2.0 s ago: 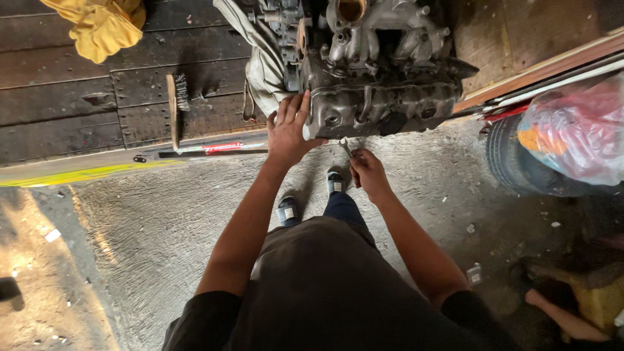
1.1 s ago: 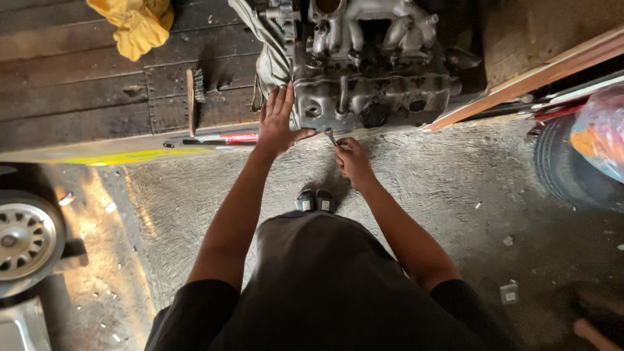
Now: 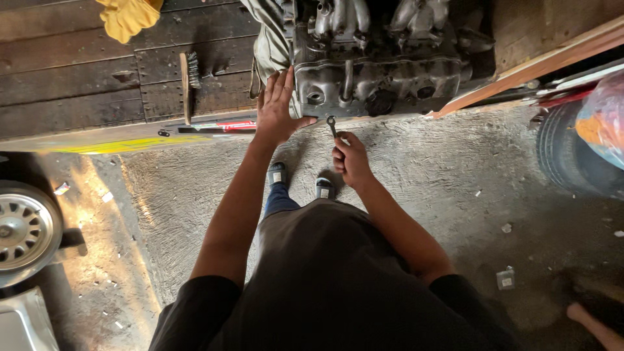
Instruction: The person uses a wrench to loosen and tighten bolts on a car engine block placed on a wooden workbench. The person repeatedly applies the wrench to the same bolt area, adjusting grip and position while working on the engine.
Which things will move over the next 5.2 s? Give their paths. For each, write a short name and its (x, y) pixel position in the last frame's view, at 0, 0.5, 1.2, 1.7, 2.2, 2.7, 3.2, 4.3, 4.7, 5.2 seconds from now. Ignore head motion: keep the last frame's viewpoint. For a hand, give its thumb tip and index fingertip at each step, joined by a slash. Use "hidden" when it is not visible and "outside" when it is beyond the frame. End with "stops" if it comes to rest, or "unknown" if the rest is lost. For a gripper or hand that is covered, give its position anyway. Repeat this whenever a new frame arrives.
right hand: (338, 138)/(337, 139) (335, 137)/(333, 139) (331, 137)/(333, 141) (330, 138)/(331, 140) (331, 135)/(326, 142) (334, 133)/(327, 138) (334, 132)/(328, 139) (332, 133)/(327, 140) stops

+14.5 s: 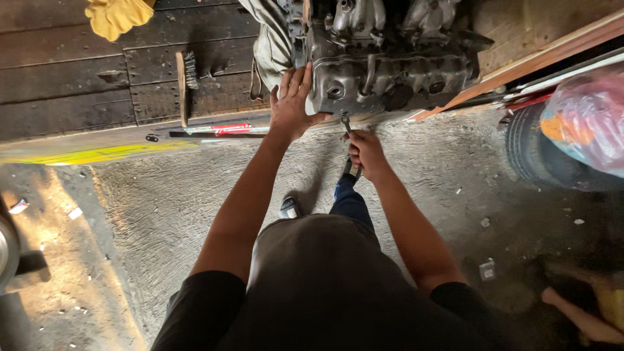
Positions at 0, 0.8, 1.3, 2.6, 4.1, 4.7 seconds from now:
metal wrench: (348, 129) (349, 126) (348, 125) (360, 122) (351, 124) (354, 121)
right hand: (352, 134)/(346, 140) (351, 131)/(344, 137) (351, 129)/(344, 136) (363, 128)/(366, 130) (354, 126)/(347, 135) (355, 126)/(351, 132)

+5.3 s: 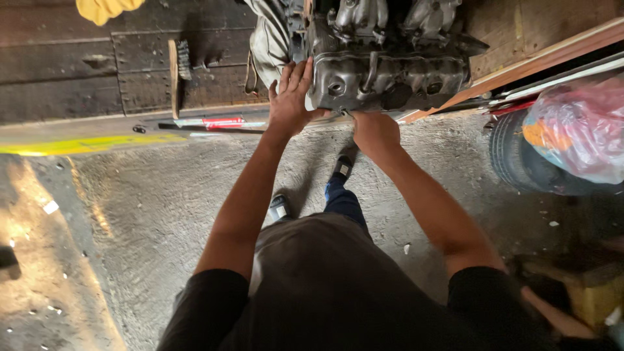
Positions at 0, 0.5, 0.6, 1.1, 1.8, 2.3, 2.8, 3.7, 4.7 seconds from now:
metal wrench: (349, 116) (347, 123) (347, 123) (345, 122) (348, 121) (348, 116) (352, 131) (345, 127) (346, 126)
right hand: (356, 123)/(357, 120) (350, 129)/(344, 135) (349, 128)/(343, 134) (348, 125)/(342, 132) (349, 125)/(349, 127) (352, 122)/(355, 122) (356, 135)/(352, 137) (349, 130)/(343, 133) (351, 130)/(346, 132)

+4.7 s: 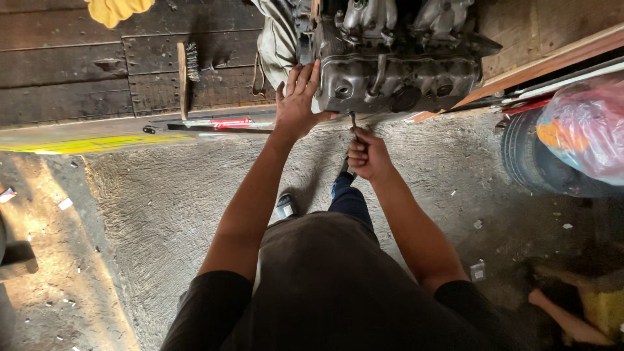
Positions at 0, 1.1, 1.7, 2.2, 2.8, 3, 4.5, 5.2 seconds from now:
right hand: (359, 129)/(353, 132) (358, 129)/(354, 134) (356, 126)/(353, 131) (358, 125)/(364, 120) (358, 138)/(353, 142) (355, 135)/(350, 139) (368, 131)/(370, 129) (350, 138)/(345, 138)

